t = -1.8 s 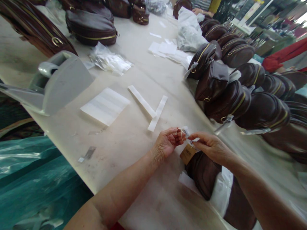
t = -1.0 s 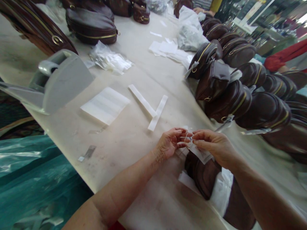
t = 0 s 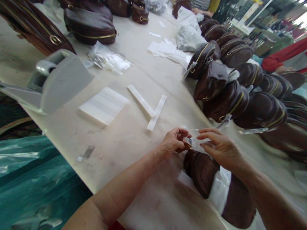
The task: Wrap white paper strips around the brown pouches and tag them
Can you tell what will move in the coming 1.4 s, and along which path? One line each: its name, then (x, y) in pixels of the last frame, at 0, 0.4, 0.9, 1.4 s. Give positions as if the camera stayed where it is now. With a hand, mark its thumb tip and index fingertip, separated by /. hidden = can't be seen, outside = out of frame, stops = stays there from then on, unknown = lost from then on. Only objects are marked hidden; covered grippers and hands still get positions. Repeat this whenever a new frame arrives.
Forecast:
brown and white hang tag: (199, 146) (200, 152) (199, 156) (183, 150)
left hand: (186, 148)/(187, 134) (190, 151)/(192, 137) (191, 145)/(191, 140) (188, 133)/(189, 139)
right hand: (203, 142)/(196, 140) (194, 142)/(194, 142) (192, 143)/(189, 144) (195, 144)/(190, 141)

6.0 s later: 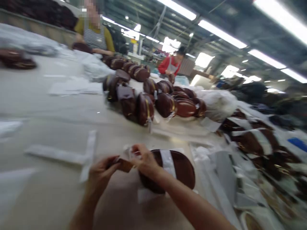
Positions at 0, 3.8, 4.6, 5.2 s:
brown leather zip pouch: (145, 109) (152, 121) (183, 199) (181, 192)
wide white wrapping paper: hidden (162, 131) outside outside
left hand: (121, 162)/(118, 158) (145, 121)/(145, 111) (181, 206)/(182, 193) (172, 185)/(165, 185)
right hand: (130, 159)/(131, 153) (175, 175)/(169, 173) (192, 203)/(189, 187) (190, 183)/(186, 170)

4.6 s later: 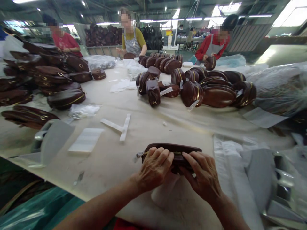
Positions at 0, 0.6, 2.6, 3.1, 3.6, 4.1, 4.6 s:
brown leather zip pouch: (174, 158) (177, 157) (155, 154) (159, 156) (165, 158) (171, 161) (175, 165)
narrow white paper strip: (112, 125) (112, 125) (112, 125) (110, 126) (128, 124) (171, 139) (177, 156)
wide white wrapping paper: (166, 190) (166, 178) hidden hidden hidden hidden hidden
left hand: (173, 164)/(175, 155) (171, 153)/(166, 150) (188, 166)/(177, 157) unknown
right hand: (183, 166)/(183, 155) (185, 153)/(189, 147) (169, 132)/(171, 131) (118, 139)/(118, 134) (144, 129)/(142, 130) (198, 155)/(197, 151) (207, 168)/(200, 163)

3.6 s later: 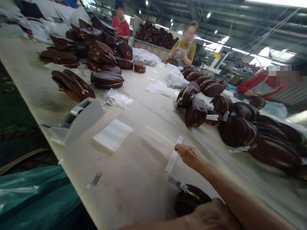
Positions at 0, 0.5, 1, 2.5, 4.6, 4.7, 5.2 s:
brown leather zip pouch: (222, 229) outside outside outside outside outside (219, 225)
narrow white paper strip: (161, 136) (243, 207) outside outside hidden hidden hidden
wide white wrapping paper: hidden hidden hidden hidden outside outside (208, 220)
right hand: (179, 152)/(176, 152) outside outside outside outside outside outside

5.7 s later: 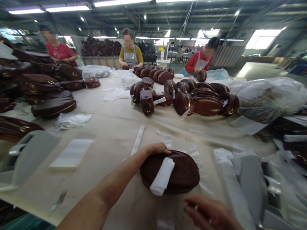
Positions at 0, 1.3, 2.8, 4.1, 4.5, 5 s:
wide white wrapping paper: (163, 176) (162, 178) (172, 180) (173, 180) (173, 182) (172, 185)
right hand: (186, 211)/(181, 201) (167, 141)/(169, 144) (172, 180)/(167, 153) (172, 172)/(166, 169) (173, 175)/(165, 171) (176, 178)/(169, 177)

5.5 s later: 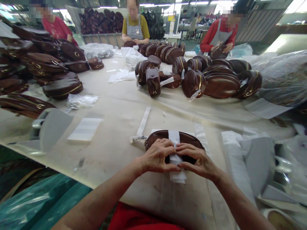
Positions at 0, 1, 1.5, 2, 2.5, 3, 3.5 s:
wide white wrapping paper: (176, 158) (175, 150) (176, 152) (176, 152) (176, 158) stops
left hand: (180, 171)/(178, 156) (179, 174)/(179, 158) (176, 172)/(175, 160) (178, 175)/(178, 160) (169, 165)/(179, 160) (171, 169)/(176, 163) (171, 170)/(176, 164)
right hand: (180, 163)/(176, 156) (178, 168)/(175, 156) (185, 198)/(176, 187) (190, 177)/(187, 167) (185, 167)/(178, 158) (183, 170)/(175, 161) (179, 169)/(176, 160)

